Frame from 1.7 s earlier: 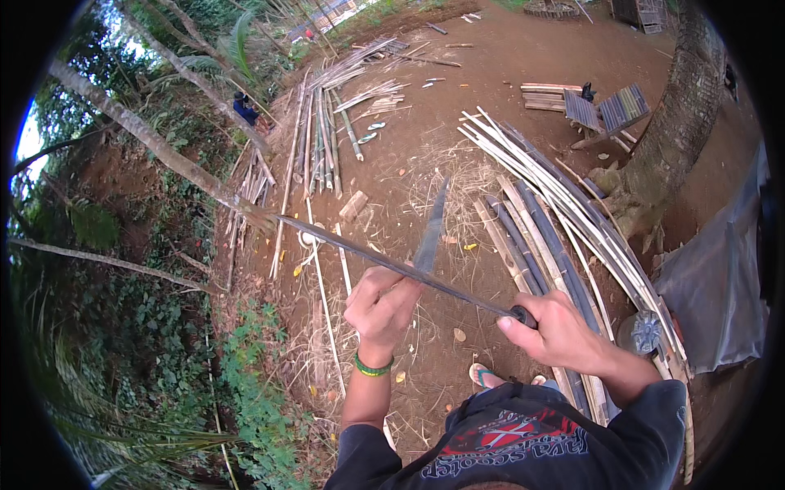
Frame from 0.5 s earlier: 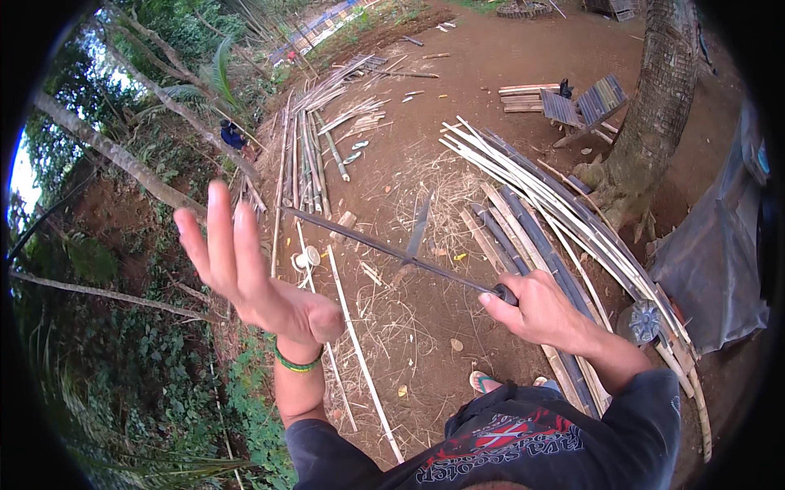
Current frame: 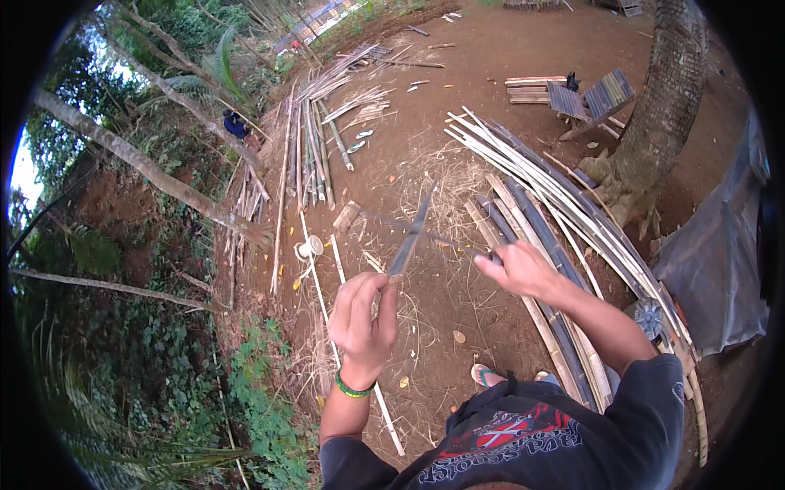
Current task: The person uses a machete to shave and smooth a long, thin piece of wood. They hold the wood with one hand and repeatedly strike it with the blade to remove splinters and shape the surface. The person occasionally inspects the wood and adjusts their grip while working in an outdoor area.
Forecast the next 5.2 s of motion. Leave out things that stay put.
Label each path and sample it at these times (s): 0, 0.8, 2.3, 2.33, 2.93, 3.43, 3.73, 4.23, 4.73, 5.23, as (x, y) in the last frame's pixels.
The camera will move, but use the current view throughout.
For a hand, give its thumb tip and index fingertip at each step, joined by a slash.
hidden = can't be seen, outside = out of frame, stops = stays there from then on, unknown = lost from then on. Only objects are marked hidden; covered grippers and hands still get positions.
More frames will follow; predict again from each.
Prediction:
machete with dark handle: (427, 235) (474, 245) (345, 219) (329, 227) (305, 257) (354, 265) (343, 282) (338, 300) (329, 315) (327, 320)
long flat bamboo strip: (413, 235) (369, 242) (313, 223) (310, 225) (323, 224) (335, 237) (330, 250) (327, 258) (313, 274) (310, 289)
left hand: (388, 285)/(379, 278) (317, 307)/(307, 302) (270, 279)/(258, 285) (270, 280)/(258, 288) (282, 291)/(272, 298) (284, 324)/(273, 319) (281, 333)/(273, 328) (279, 339)/(270, 334) (269, 354)/(264, 349) (269, 375)/(269, 362)
right hand: (482, 263)/(509, 273) (480, 259)/(494, 270) (397, 294)/(402, 292) (382, 299)/(388, 295) (368, 292)/(377, 298) (380, 270)/(381, 293) (370, 282)/(380, 306) (361, 303)/(378, 325) (348, 316)/(363, 339) (347, 321)/(360, 342)

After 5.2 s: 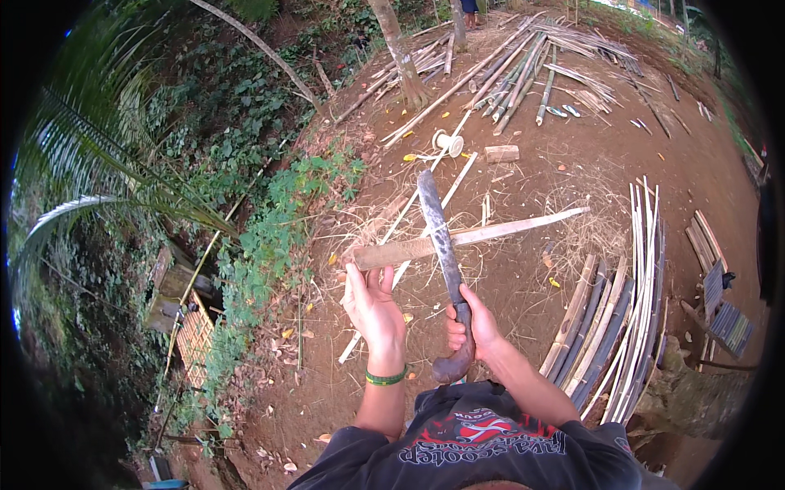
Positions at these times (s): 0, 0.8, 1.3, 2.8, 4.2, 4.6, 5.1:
machete with dark handle: (449, 267) (436, 293) (434, 292) (465, 278) (441, 293) (405, 305) (399, 308)
long flat bamboo strip: (476, 235) (475, 252) (480, 253) (485, 249) (482, 252) stops
left hand: (347, 272)/(357, 253) (359, 282)/(370, 277) (365, 283)/(374, 280) (355, 283)/(362, 277) (352, 277)/(357, 275) stops
right hand: (465, 287)/(455, 318) (461, 308)/(460, 346) (458, 308)/(456, 347) (480, 289)/(472, 321) (458, 300)/(447, 333) (427, 321)/(421, 360) (421, 322)/(416, 361)

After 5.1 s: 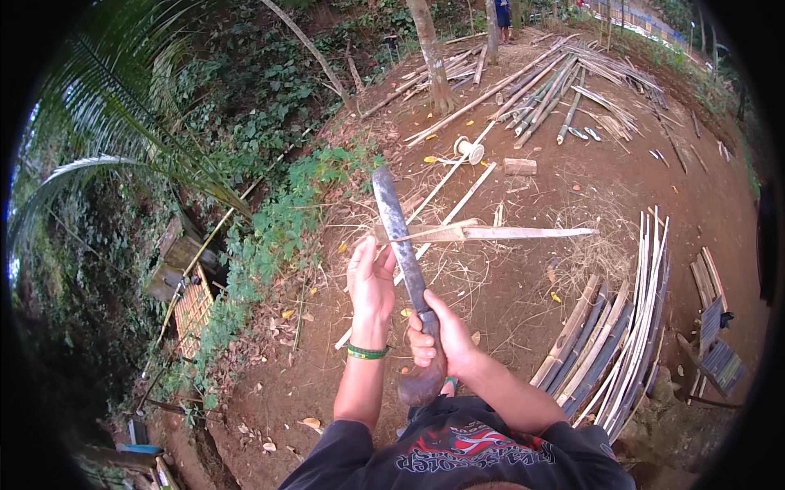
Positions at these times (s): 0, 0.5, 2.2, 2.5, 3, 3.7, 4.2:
machete with dark handle: (411, 274) (396, 280) (468, 238) (516, 236) (530, 231) (505, 230) (468, 240)
long flat bamboo strip: (487, 233) (485, 232) (530, 225) (541, 223) (530, 218) (507, 210) (504, 211)
left hand: (368, 242)/(372, 240) (373, 240)/(380, 236) (450, 251)/(446, 230) (442, 245)/(457, 225) (404, 252)/(445, 222) (393, 229)/(432, 237) (380, 226)/(425, 228)
right hand: (429, 291)/(420, 327) (416, 295)/(410, 336) (495, 317)/(495, 325) (521, 301)/(514, 314) (523, 287)/(518, 301) (503, 285)/(501, 301) (482, 293)/(485, 302)

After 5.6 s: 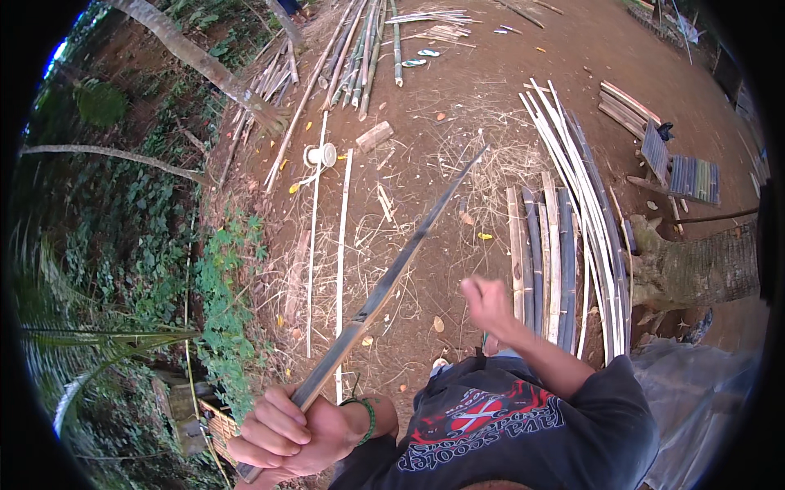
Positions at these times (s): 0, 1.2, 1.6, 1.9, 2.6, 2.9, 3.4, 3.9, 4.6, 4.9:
machete with dark handle: (429, 243) (485, 216) (315, 346) (390, 306) (421, 244) (401, 262) (459, 195) (474, 189) (407, 257) (337, 303)
long flat bamboo strip: (392, 272) (394, 286) (395, 303) (375, 320) (391, 273) (405, 241) (428, 215) (430, 212) (373, 260) (356, 256)
left hand: outside/(282, 462) outside/(266, 446) (240, 481)/(275, 441) (250, 469)/(286, 437) (261, 461)/(304, 427) (249, 455)/(295, 425) (244, 454)/(304, 425) (237, 468)/(284, 416) (253, 442)/(281, 383) (247, 417)/(274, 368)
right hand: (461, 286)/(468, 294) (499, 263)/(501, 276) (405, 378)/(416, 370) (410, 346)/(421, 350) (443, 282)/(451, 292) (447, 282)/(455, 288) (482, 232)/(491, 248) (493, 228)/(497, 246) (438, 297)/(452, 305) (410, 319)/(425, 325)

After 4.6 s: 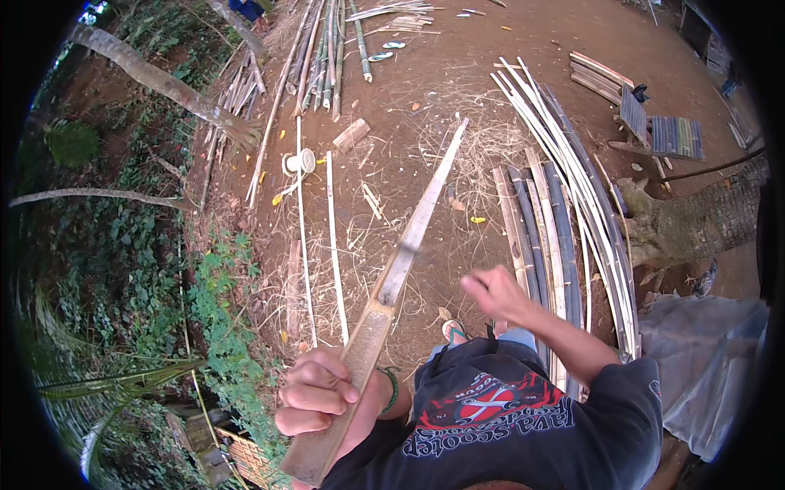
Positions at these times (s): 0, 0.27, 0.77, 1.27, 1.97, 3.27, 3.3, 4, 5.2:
machete with dark handle: (420, 254) (354, 315) (396, 251) (445, 177) (430, 213) (405, 231) (400, 235) (387, 269) (438, 240)
long flat bamboo strip: (401, 263) (380, 262) (382, 231) (417, 187) (445, 190) (349, 299) (359, 304) (358, 276) (447, 198)
left hand: outside/(324, 422) (291, 463)/(310, 404) (264, 449)/(286, 394) (275, 444)/(293, 405) (321, 487)/(344, 417) outside/(190, 467) outside/(181, 456) (287, 441)/(304, 370) (372, 386)/(380, 369)
right hand: (459, 290)/(473, 296) (437, 319)/(451, 322) (442, 259)/(455, 274) (467, 209)/(479, 221) (478, 212)/(488, 216) (385, 262)/(403, 271) (382, 268)/(400, 278) (432, 288)/(442, 297) (484, 236)/(490, 246)

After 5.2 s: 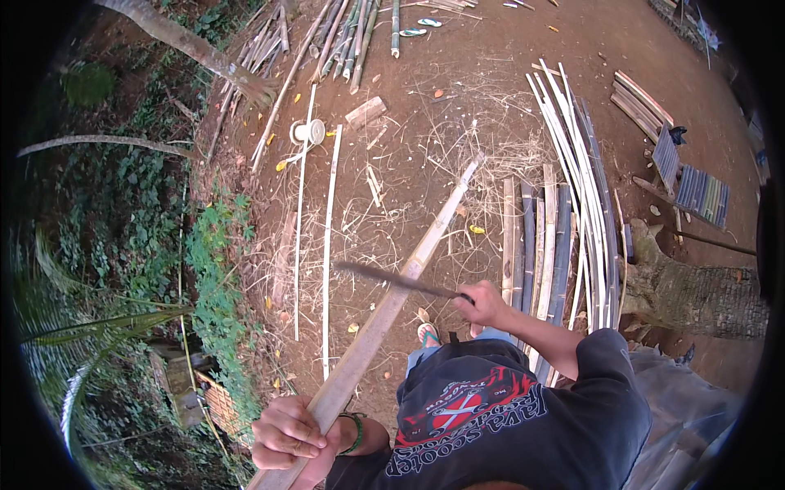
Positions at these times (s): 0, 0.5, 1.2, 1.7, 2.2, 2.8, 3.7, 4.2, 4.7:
machete with dark handle: (408, 283) (448, 221) (464, 197) (375, 309) (410, 275) (460, 198) (425, 239) (421, 232) (433, 249)
long flat bamboo strip: (395, 299) (409, 284) (405, 271) (406, 276) (411, 263) (429, 235) (383, 281) (374, 289) (388, 285)
left hand: (280, 478)/(296, 455) outside/(297, 466) outside/(278, 455) outside/(284, 454) outside/(283, 457) outside/(282, 464) (237, 470)/(273, 434) (240, 463)/(273, 424) (251, 475)/(284, 432)
right hand: (456, 292)/(463, 297) (474, 256)/(482, 262) (487, 223)/(496, 238) (440, 321)/(449, 321) (454, 286)/(459, 290) (484, 226)/(494, 238) (451, 286)/(452, 293) (445, 276)/(453, 289) (462, 295)/(467, 308)

